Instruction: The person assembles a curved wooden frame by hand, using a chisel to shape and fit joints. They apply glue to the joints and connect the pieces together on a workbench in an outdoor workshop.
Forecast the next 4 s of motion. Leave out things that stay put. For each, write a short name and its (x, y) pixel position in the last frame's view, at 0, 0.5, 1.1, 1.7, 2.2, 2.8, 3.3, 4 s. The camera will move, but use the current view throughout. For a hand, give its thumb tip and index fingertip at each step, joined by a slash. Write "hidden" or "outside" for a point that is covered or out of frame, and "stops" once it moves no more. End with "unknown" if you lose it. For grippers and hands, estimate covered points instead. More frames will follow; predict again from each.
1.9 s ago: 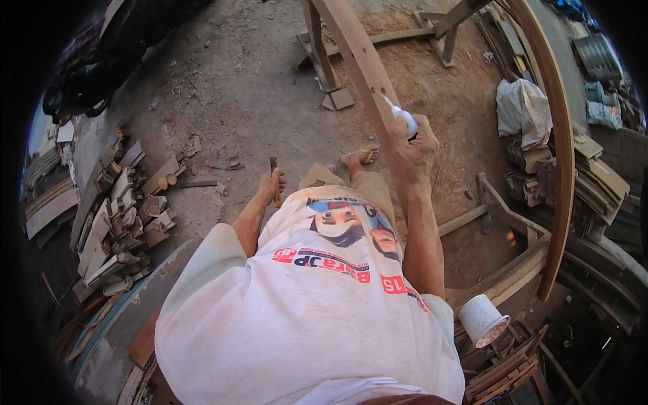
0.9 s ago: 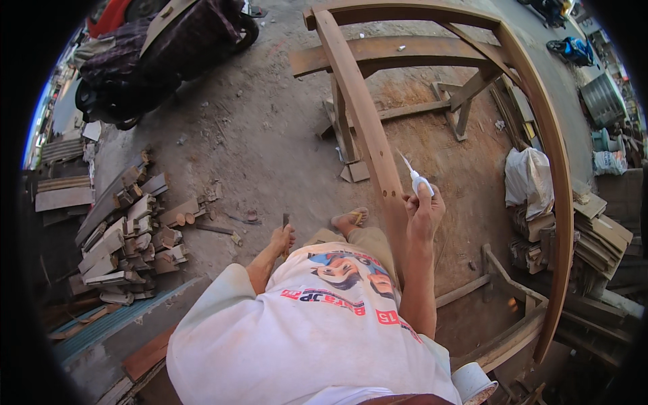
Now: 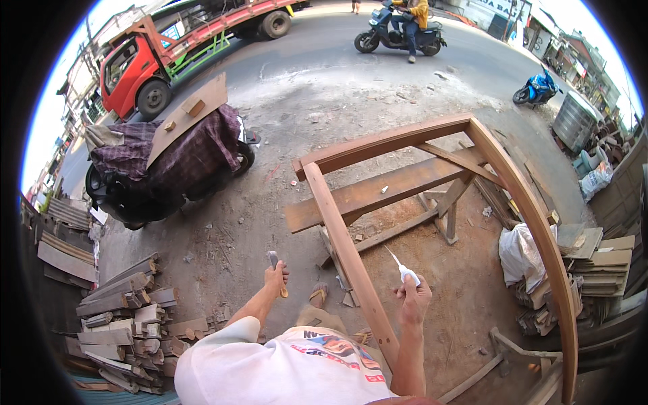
white glue bottle with thin nozzle: (408, 275) (387, 264) (358, 240) (351, 232) (348, 229) (347, 227) (348, 227) (372, 228)
metal scraper with wooden handle: (277, 270) (286, 234) stops
left hand: (280, 261)/(284, 267) (298, 226)/(294, 232) (296, 225)/(295, 234) stops
right hand: (410, 274)/(404, 277) (388, 262)/(384, 265) (357, 239)/(354, 243) (347, 227)/(350, 232) (344, 225)/(349, 229) (343, 224)/(348, 230) (344, 223)/(348, 229) (374, 224)/(371, 226)

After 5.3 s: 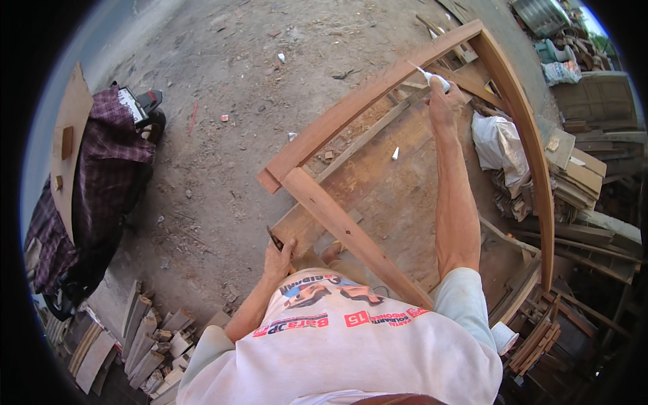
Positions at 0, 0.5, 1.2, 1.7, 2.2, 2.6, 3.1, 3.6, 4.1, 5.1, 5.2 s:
white glue bottle with thin nozzle: (436, 81) (437, 81) (437, 79) (437, 78) (446, 102) (449, 219) (363, 314) (403, 380) (413, 375) (443, 383) (445, 384)
metal scraper with wooden handle: (278, 244) (278, 244) (278, 244) (278, 244) (278, 242) (277, 244) (263, 240) (384, 309) (408, 333) (465, 373) (469, 372)
left hand: (292, 238)/(289, 243) (293, 239)/(289, 240) (294, 238)/(289, 241) (294, 238)/(288, 241) (294, 236)/(289, 241) (290, 236)/(283, 243) (271, 219)/(269, 223) (379, 300)/(374, 297) (401, 329)/(397, 322) (457, 368)/(455, 365) (460, 367)/(459, 364)
right hand: (433, 75)/(432, 79) (433, 76)/(433, 80) (434, 75)/(432, 81) (434, 73)/(433, 76) (452, 100)/(444, 103) (448, 222)/(443, 214) (367, 323)/(367, 311) (402, 382)/(404, 377) (414, 377)/(413, 374) (443, 384)/(442, 382) (445, 384)/(444, 383)

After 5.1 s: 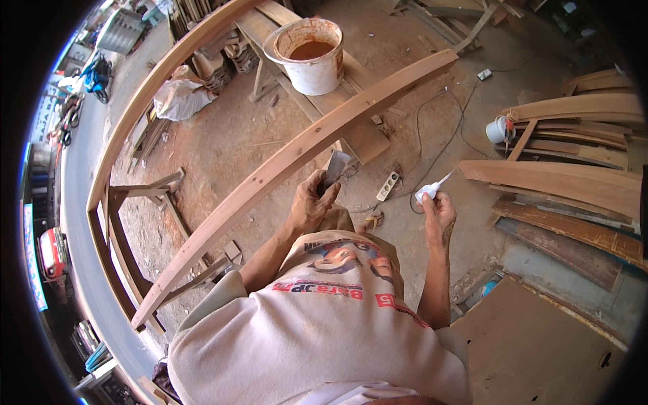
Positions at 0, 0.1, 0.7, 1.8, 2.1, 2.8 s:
white glue bottle with thin nozzle: (428, 191) (434, 185) (417, 124) (303, 54) (303, 54) hidden
metal scraper with wooden handle: (332, 174) (326, 166) (290, 94) (310, 96) (339, 98) (376, 81)
left hand: (335, 187)/(331, 188) (332, 178)/(328, 179) (301, 109)/(300, 111) (316, 111)/(317, 107) (337, 113)/(338, 110) (419, 67)/(410, 69)
right hand: (424, 196)/(425, 193) (431, 188)/(431, 186) (414, 126)/(416, 128) (316, 43)/(318, 38) (392, 54)/(396, 53) (524, 141)/(524, 146)

